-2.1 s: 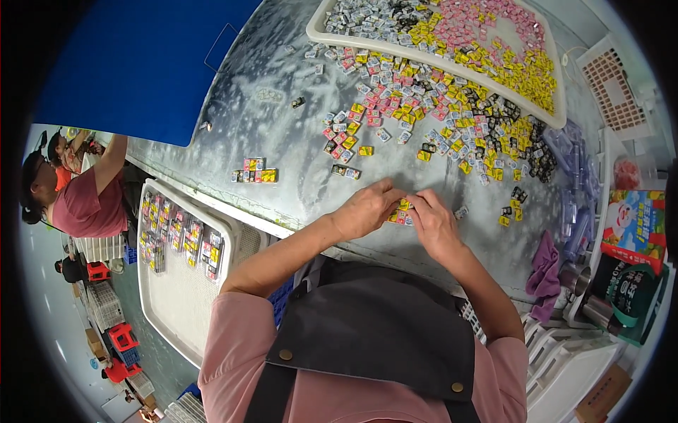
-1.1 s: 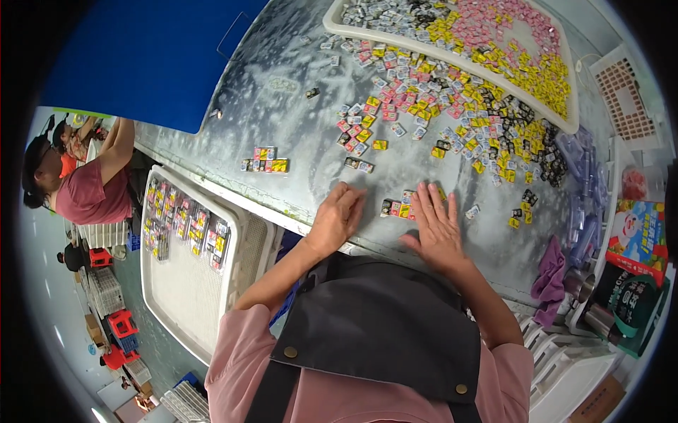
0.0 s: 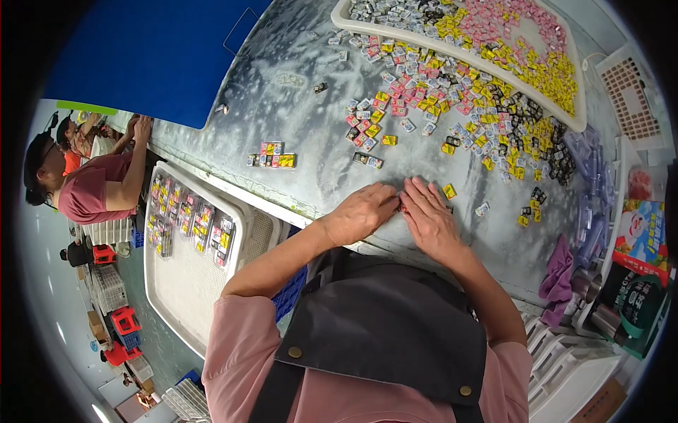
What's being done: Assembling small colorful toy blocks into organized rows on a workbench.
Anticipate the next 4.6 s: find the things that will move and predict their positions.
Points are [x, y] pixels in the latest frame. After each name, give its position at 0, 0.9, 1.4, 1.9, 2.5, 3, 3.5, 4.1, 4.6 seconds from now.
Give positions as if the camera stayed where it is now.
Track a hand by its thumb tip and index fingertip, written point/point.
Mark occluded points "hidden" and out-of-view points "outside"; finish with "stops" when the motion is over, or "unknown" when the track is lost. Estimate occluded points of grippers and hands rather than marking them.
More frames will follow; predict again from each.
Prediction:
clear blister pack filled with colorful blocks: [400, 205] [423, 205] [421, 206] [416, 209] [278, 156] [280, 157] [271, 152] stops
left hand: [387, 217]/[397, 201] [405, 234]/[413, 196] [386, 206]/[382, 179] [384, 199]/[382, 195] [252, 152]/[252, 150] [255, 157]/[257, 158] [240, 157]/[237, 153] [333, 168]/[333, 163] [354, 185]/[353, 180]
right hand: [407, 216]/[404, 195] [433, 228]/[443, 192] [460, 222]/[463, 209] [453, 219]/[454, 224] [309, 161]/[317, 166] [308, 161]/[312, 172] [381, 155]/[384, 159] [570, 222]/[575, 221] [569, 224]/[573, 220]

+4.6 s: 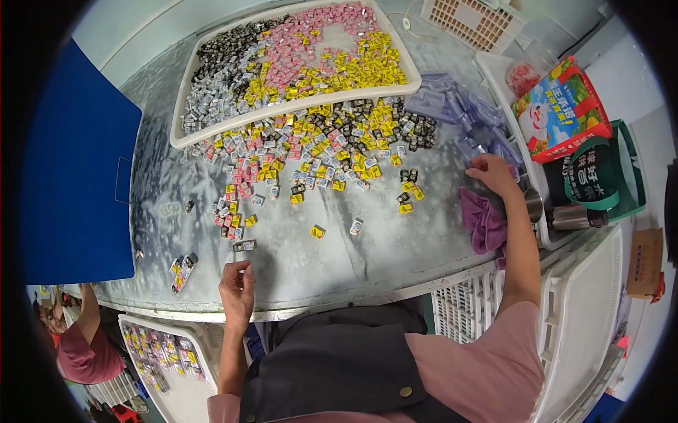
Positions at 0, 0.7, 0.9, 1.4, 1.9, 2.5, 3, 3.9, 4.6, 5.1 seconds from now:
clear plastic blister tray: hidden [481, 156] [483, 159] [395, 203] [276, 261] stops
left hand: [249, 269]/[249, 265] [256, 274]/[255, 270] [256, 275]/[255, 271] [258, 266]/[249, 255] [271, 225]/[258, 211] [273, 228]/[265, 215] [284, 270]/[275, 258] [256, 273]/[247, 264] stops
right hand: [470, 171]/[473, 165] [477, 164]/[477, 160] [476, 163]/[476, 157] [434, 171]/[433, 169] [311, 243]/[303, 234] [302, 206]/[291, 198] [311, 221]/[287, 214] [301, 230]/[293, 206] [301, 215]/[293, 205] [285, 204]/[281, 201]

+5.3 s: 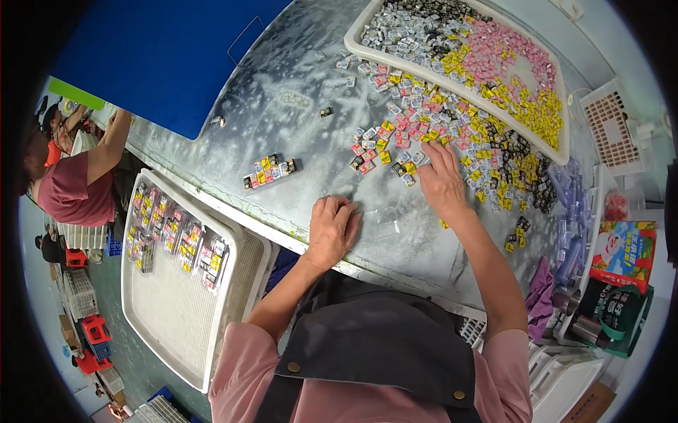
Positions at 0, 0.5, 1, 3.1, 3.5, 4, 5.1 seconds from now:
small yellow block: [444, 224] [444, 224] [444, 224] [444, 224] [441, 214] [438, 206] [443, 202]
left hand: [356, 217]/[356, 205] [356, 219]/[356, 207] [354, 215]/[355, 203] [415, 200]/[427, 181] [399, 213]/[402, 190] [413, 219]/[416, 201] [407, 214]/[414, 198]
right hand: [425, 173]/[427, 172] [460, 214]/[463, 214] [435, 392]/[440, 386] [454, 202]/[456, 183] [438, 219]/[440, 205] [432, 214]/[436, 201] [441, 204]/[445, 195]

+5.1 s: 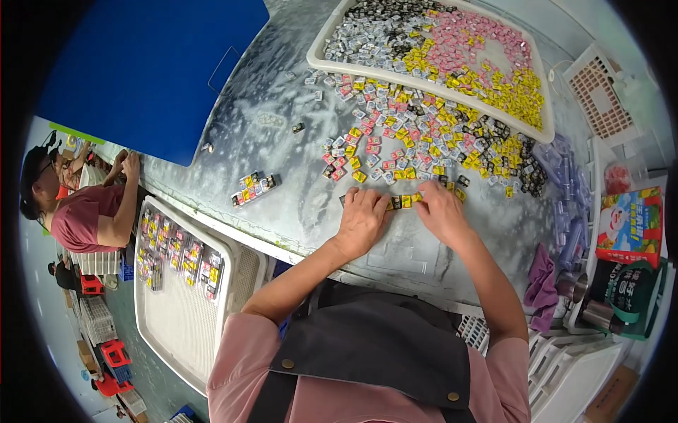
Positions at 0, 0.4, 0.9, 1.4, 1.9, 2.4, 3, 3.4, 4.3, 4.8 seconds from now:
left hand: [386, 215]/[389, 198] [382, 211]/[386, 193] [384, 213]/[389, 194] [387, 210]/[391, 194] [376, 207]/[380, 192] [388, 211]/[392, 195] [386, 190]/[385, 174] [375, 196]/[375, 183] [379, 208]/[383, 191] [379, 208]/[383, 192]
right hand: [419, 200]/[422, 191] [461, 202]/[464, 192] [428, 203]/[433, 196] [422, 207]/[421, 192] [431, 181]/[432, 171] [433, 210]/[435, 197] [421, 218]/[427, 195] [425, 210]/[428, 202] [420, 188]/[420, 183] [423, 169]/[425, 163]

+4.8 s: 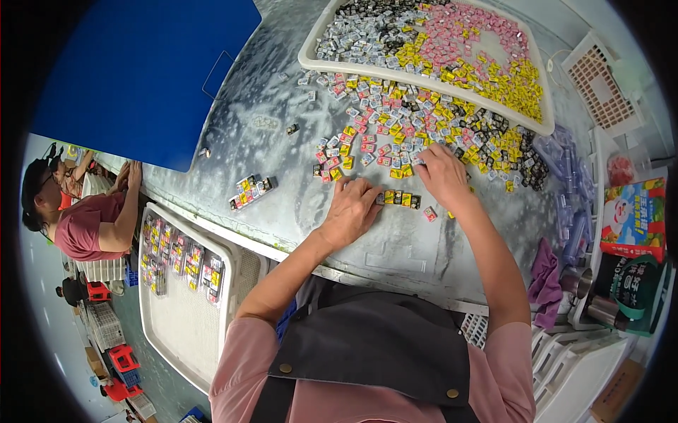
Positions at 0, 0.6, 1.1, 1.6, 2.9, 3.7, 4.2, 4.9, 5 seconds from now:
clear plastic blister tray: [396, 258] [396, 258] [396, 258] [396, 258] [396, 258] [396, 258] [398, 252] [401, 244] [401, 239]
row of yellow, black, white and pink blocks: [399, 198] [400, 199] [404, 199] [406, 200] [405, 200] [406, 220] [405, 238] [400, 243] [400, 238]
left hand: [377, 207]/[381, 190] [378, 207]/[381, 187] [379, 207]/[383, 190] [383, 208]/[387, 191] [388, 206]/[392, 191] [394, 225]/[401, 209] [388, 245]/[395, 228] [379, 248]/[389, 229] [379, 239]/[387, 223]
right hand: [421, 165]/[423, 160] [429, 208]/[427, 196] [438, 210]/[444, 201] [421, 214]/[422, 195] [411, 209]/[410, 193] [414, 226]/[414, 211] [413, 246]/[414, 232] [412, 251]/[415, 238] [416, 245]/[418, 233]

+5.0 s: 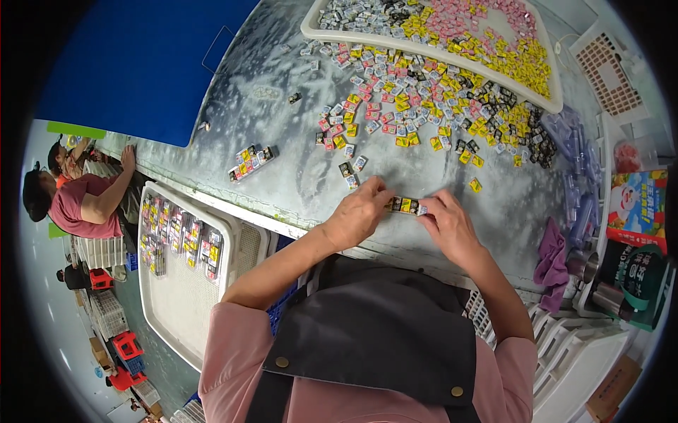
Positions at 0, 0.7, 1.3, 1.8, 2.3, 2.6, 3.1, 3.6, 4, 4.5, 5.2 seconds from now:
clear plastic blister tray: [407, 207] [396, 204] [393, 204] [390, 202] [404, 187] stops
row of yellow, black, white and pink blocks: [407, 205] [396, 202] [390, 201] [388, 200] [404, 188] stops
left hand: [384, 210]/[392, 193] [376, 220]/[385, 203] [382, 213]/[390, 198] [383, 217]/[387, 200] [387, 197]/[391, 172] [388, 149]/[394, 128] [388, 153]/[391, 136] [402, 150]/[408, 130] [395, 169]/[399, 152] [395, 177]/[400, 161] [379, 192]/[394, 167]
right hand: [422, 217]/[424, 204] [404, 240]/[410, 201] [402, 247]/[407, 203] [403, 247]/[406, 203] [407, 210]/[408, 181] [407, 149]/[402, 131] [423, 156]/[430, 150] [419, 150]/[423, 140] [417, 171]/[416, 147] [416, 173]/[413, 157] [419, 169]/[416, 153]

